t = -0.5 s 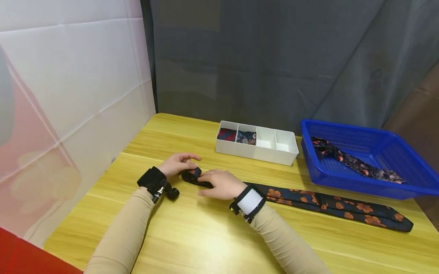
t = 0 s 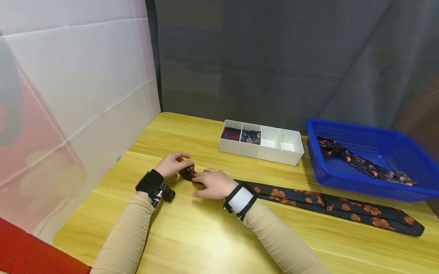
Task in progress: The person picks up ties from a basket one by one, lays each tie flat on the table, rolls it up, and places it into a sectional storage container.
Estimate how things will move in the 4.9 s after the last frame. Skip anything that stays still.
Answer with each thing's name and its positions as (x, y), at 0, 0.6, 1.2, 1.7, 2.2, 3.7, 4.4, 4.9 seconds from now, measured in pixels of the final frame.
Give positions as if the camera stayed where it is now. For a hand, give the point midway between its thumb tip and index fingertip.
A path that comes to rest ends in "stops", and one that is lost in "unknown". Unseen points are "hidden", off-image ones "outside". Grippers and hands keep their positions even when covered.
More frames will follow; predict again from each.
dark tie with orange flowers: (295, 198) (295, 199) (298, 198) (299, 198) (296, 197) (311, 200) stops
left hand: (196, 159) (196, 157) (207, 160) (208, 166) (205, 173) (234, 175) (227, 179) (226, 179)
right hand: (197, 186) (197, 187) (210, 182) (211, 188) (212, 188) (232, 189) stops

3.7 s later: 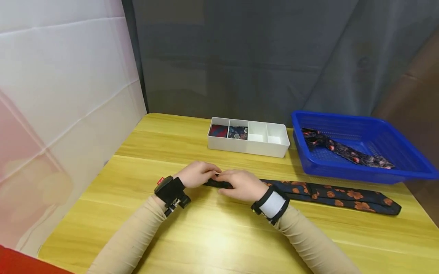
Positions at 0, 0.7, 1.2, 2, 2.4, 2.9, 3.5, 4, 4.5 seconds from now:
dark tie with orange flowers: (298, 190) (296, 190) (298, 190) (297, 189) (297, 189) (297, 189) (297, 188) (311, 192) (310, 191)
left hand: (223, 172) (217, 176) (216, 177) (215, 181) (213, 181) (212, 182) (222, 166) (235, 172) (237, 174)
right hand: (222, 186) (224, 188) (223, 188) (224, 188) (225, 188) (225, 188) (226, 188) (241, 182) (240, 184)

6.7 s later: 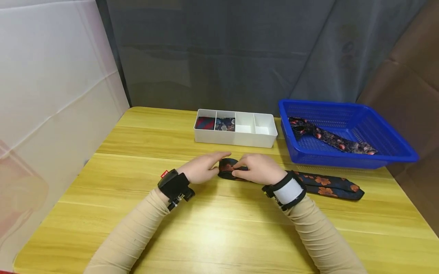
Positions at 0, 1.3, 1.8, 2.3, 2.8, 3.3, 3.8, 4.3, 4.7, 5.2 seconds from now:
dark tie with orange flowers: (302, 183) (292, 179) (293, 179) (282, 177) (274, 174) (270, 171) (229, 168) (229, 171) (227, 168) (227, 167)
left hand: (230, 161) (219, 173) (217, 173) (218, 170) (215, 166) (224, 156) (230, 163) (237, 167) (231, 157) (227, 156)
right hand: (237, 172) (233, 176) (235, 178) (227, 177) (226, 177) (226, 178) (237, 178) (235, 174) (237, 173) (238, 172)

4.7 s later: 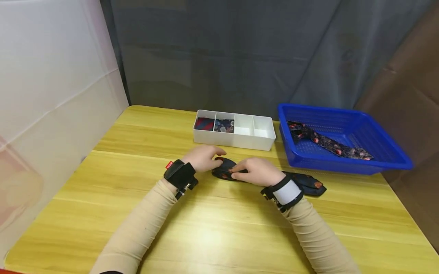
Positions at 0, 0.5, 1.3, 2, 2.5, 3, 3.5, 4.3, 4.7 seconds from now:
dark tie with orange flowers: (225, 169) (225, 168) (222, 163) (228, 161) (238, 168) (235, 166) (235, 167) (224, 166) (222, 164)
left hand: (230, 159) (225, 157) (224, 153) (234, 156) (242, 166) (237, 159) (235, 163) (225, 163) (222, 161)
right hand: (236, 175) (236, 173) (231, 160) (237, 154) (241, 156) (246, 162) (244, 164) (234, 169) (231, 170)

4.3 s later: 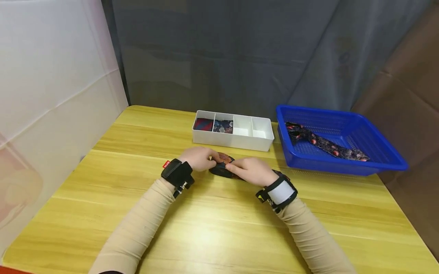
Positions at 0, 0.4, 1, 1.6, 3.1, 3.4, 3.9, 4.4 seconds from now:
dark tie with orange flowers: (223, 166) (220, 164) (225, 159) (240, 162) (248, 165) (244, 173) (241, 177) (238, 167)
left hand: (223, 163) (221, 161) (232, 160) (244, 160) (245, 166) (241, 164) (243, 168) (241, 164)
right hand: (232, 169) (230, 170) (234, 171) (246, 155) (259, 160) (260, 169) (255, 177) (253, 165)

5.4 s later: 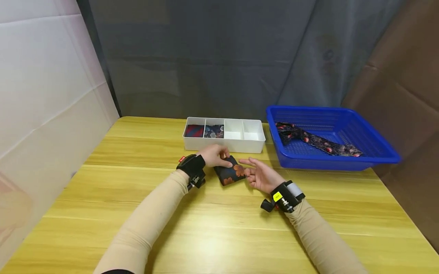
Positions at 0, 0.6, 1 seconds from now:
dark tie with orange flowers: (230, 171) (228, 180) (230, 145)
left hand: (235, 163) (231, 172) (232, 144)

